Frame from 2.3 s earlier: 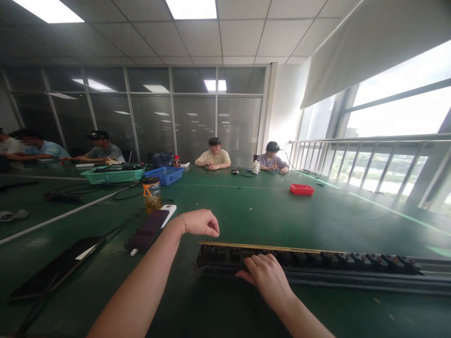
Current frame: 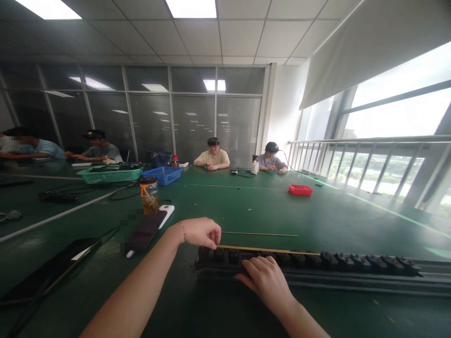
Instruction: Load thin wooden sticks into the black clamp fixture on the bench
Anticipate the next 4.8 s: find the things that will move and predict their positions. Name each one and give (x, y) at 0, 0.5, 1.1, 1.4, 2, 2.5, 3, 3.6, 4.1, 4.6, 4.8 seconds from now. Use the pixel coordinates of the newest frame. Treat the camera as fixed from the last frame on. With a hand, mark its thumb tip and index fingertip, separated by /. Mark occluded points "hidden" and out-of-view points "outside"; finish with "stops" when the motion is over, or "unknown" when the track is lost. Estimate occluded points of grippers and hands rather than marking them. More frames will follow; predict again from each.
long black clamp fixture: (316, 268) (316, 268) (316, 268) (316, 268) (316, 268) (316, 268) (316, 268) (347, 274) (394, 275) (396, 280) (396, 280)
short thin wooden stick: (243, 248) (245, 247) (229, 235) stops
medium thin wooden stick: (259, 250) (259, 250) (259, 250) (259, 250) (262, 246) (243, 239) (242, 238) (240, 234) stops
left hand: (213, 249)/(218, 247) (216, 246)/(220, 245) (209, 235)/(211, 236) (211, 221)/(213, 222) (215, 239)/(216, 239) (209, 238)/(211, 238) (213, 236)/(216, 228) (215, 232)/(216, 235) (216, 233)/(217, 237) (209, 232)/(213, 230) (200, 238)/(202, 230)
right hand: (239, 273)/(245, 269) (239, 274)/(245, 269) (238, 274)/(244, 269) (238, 274)/(245, 270) (238, 275)/(244, 269) (238, 275)/(243, 269) (238, 274)/(245, 270) (277, 281)/(281, 275) (370, 289)/(366, 274) (352, 246)/(364, 259) (273, 237)/(278, 243)

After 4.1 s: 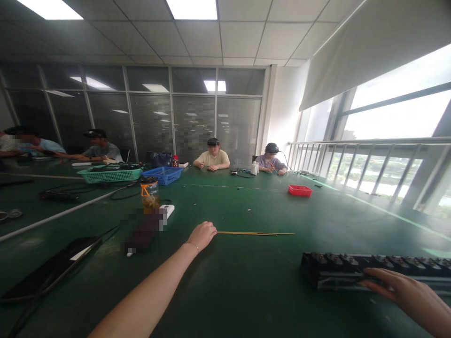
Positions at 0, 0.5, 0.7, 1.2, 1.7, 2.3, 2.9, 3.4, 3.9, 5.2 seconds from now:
long black clamp fixture: (388, 272) (386, 275) (386, 275) (386, 275) (386, 275) (386, 275) (386, 275) (386, 275) (389, 276) (322, 264)
long thin wooden stick: (249, 233) (249, 232) (246, 232) (248, 234) (272, 212) (393, 260) stops
short thin wooden stick: (230, 233) (230, 232) (228, 232) (230, 233) (258, 214) hidden hidden hidden (249, 244) (249, 244)
medium thin wooden stick: (240, 234) (240, 233) (238, 232) (240, 234) (265, 213) hidden hidden hidden (266, 245) (266, 245)
left hand: (216, 232)/(217, 236) (209, 231)/(213, 229) (200, 237)/(202, 229) (203, 241)/(203, 231) (201, 236)/(200, 232) (206, 237)/(206, 234) (207, 238)/(207, 234) (206, 238)/(207, 234) (206, 238)/(207, 235) (208, 231)/(207, 234)
right hand: (365, 286)/(362, 272) (347, 244)/(359, 257) (272, 236)/(276, 242) (226, 242)/(228, 234) (277, 220)/(265, 213) (402, 280)/(371, 257) (397, 282)/(374, 254) (395, 282)/(372, 254) (379, 284)/(380, 276) (251, 265)/(255, 261)

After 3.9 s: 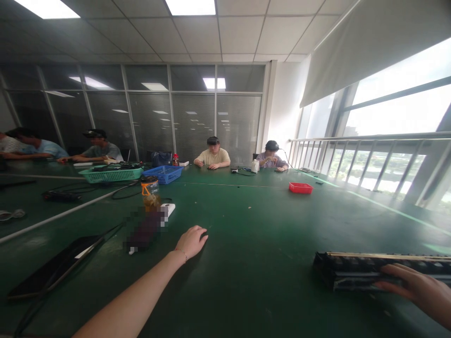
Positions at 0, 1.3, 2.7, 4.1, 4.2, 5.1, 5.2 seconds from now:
long black clamp fixture: (391, 272) (323, 261) (319, 259) stops
long thin wooden stick: (395, 256) (395, 256) (255, 229) stops
short thin wooden stick: (373, 255) (373, 255) (373, 255) (253, 234) (247, 208) (236, 229) (236, 229)
medium thin wooden stick: (386, 256) (386, 256) (386, 256) (386, 256) (386, 256) (386, 256) (269, 243)
left hand: (206, 236)/(207, 232) (208, 228)/(207, 232) (211, 226)/(213, 228) (224, 231)/(221, 231) (222, 219)/(218, 220) (229, 230)/(228, 229) (228, 240)/(229, 239)
right hand: (381, 280)/(382, 272) (252, 262)/(255, 259) (252, 261)/(252, 255) stops

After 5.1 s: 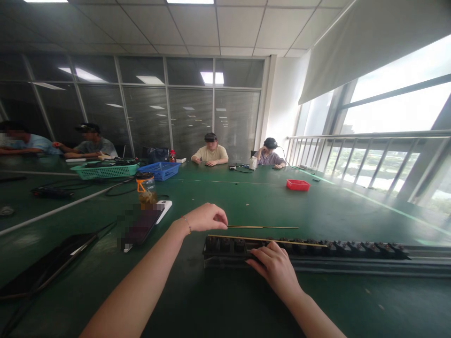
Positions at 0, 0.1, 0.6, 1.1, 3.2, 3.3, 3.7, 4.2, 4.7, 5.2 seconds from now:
long thin wooden stick: (251, 226) (251, 226) (251, 226) (251, 226) (251, 226) (251, 226) (252, 227) (267, 220) (381, 245) (381, 249)
short thin wooden stick: (234, 226) (234, 226) (234, 226) (234, 226) (234, 226) (234, 226) (234, 226) (250, 219) hidden hidden
medium thin wooden stick: (266, 240) (267, 241) (259, 219) (241, 228) (244, 228) (244, 228) (243, 228) (259, 219) hidden hidden
left hand: (227, 228)/(226, 226) (226, 239)/(226, 237) (220, 218)/(221, 221) (212, 229)/(213, 228) (209, 233)/(208, 225) (209, 232)/(208, 225) (207, 230)/(207, 224) (204, 218)/(204, 230) (209, 222)/(207, 233) (210, 223)/(207, 231)
right hand: (250, 260)/(250, 255) (250, 261)/(250, 254) (251, 261)/(251, 254) (250, 260)/(250, 254) (318, 228)/(322, 230) (287, 231)/(287, 230) (231, 235)/(233, 228) (258, 225)/(248, 218) (383, 258)/(352, 239) (382, 267)/(355, 244)

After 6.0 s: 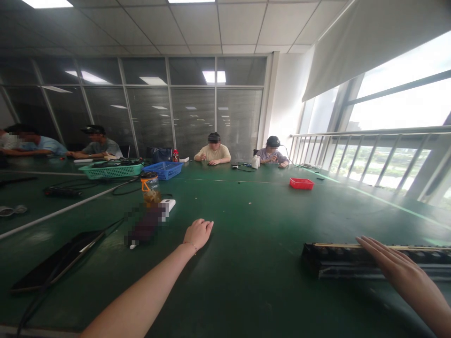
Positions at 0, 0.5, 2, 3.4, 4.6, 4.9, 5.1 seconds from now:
long black clamp fixture: (382, 262) (382, 262) (326, 258) stops
long thin wooden stick: (384, 247) (384, 247) (384, 247) (260, 219) (252, 224) stops
left hand: (213, 222)/(211, 228) (213, 223)/(211, 226) (217, 223)/(216, 225) (219, 215)/(221, 219) (230, 241)/(226, 239) stops

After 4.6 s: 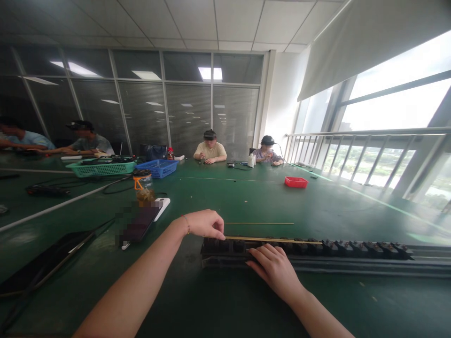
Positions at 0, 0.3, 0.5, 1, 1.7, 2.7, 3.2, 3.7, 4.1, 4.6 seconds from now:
short thin wooden stick: (248, 238) (249, 238) (249, 238) (248, 234) (229, 225) stops
medium thin wooden stick: (263, 239) (263, 239) (263, 239) (263, 239) (263, 239) (266, 238) (239, 220) (234, 223) stops
left hand: (225, 241)/(221, 239) (225, 239)/(222, 239) (225, 239)/(221, 238) (226, 239)/(221, 237) (211, 227)/(210, 227) (226, 235)/(226, 238) (209, 221)/(210, 223) (207, 224)/(208, 226) (208, 224)/(209, 226) (211, 226)/(213, 221)

